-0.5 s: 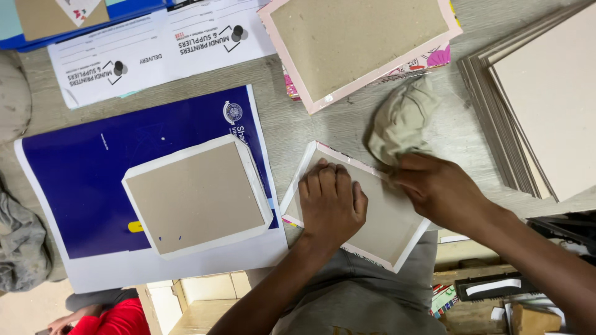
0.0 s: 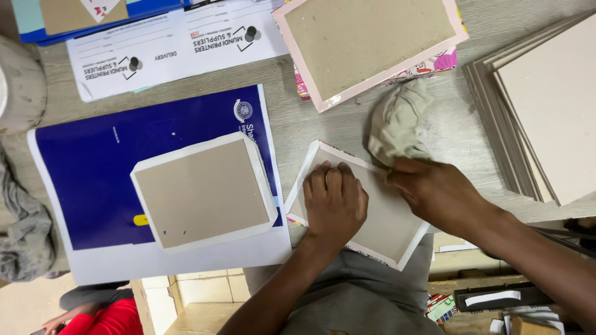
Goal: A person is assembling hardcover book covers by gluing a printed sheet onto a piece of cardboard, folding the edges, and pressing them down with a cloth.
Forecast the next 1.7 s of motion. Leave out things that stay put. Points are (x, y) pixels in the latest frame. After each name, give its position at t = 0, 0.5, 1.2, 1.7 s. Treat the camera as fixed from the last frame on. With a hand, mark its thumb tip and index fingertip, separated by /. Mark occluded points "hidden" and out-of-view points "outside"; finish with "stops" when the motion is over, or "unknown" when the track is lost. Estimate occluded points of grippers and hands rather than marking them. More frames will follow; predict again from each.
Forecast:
crumpled off-white cloth: (399, 126) (379, 113) (467, 135) (471, 137)
cardboard book cover with folded printed edges: (359, 205) (360, 203) (380, 229) (374, 220)
left hand: (354, 182)/(344, 167) (353, 179)/(344, 168) (345, 203)/(356, 186) (369, 251)/(360, 261)
right hand: (397, 182)/(390, 187) (370, 169)/(368, 174) (456, 187)/(449, 168) (390, 188)/(393, 184)

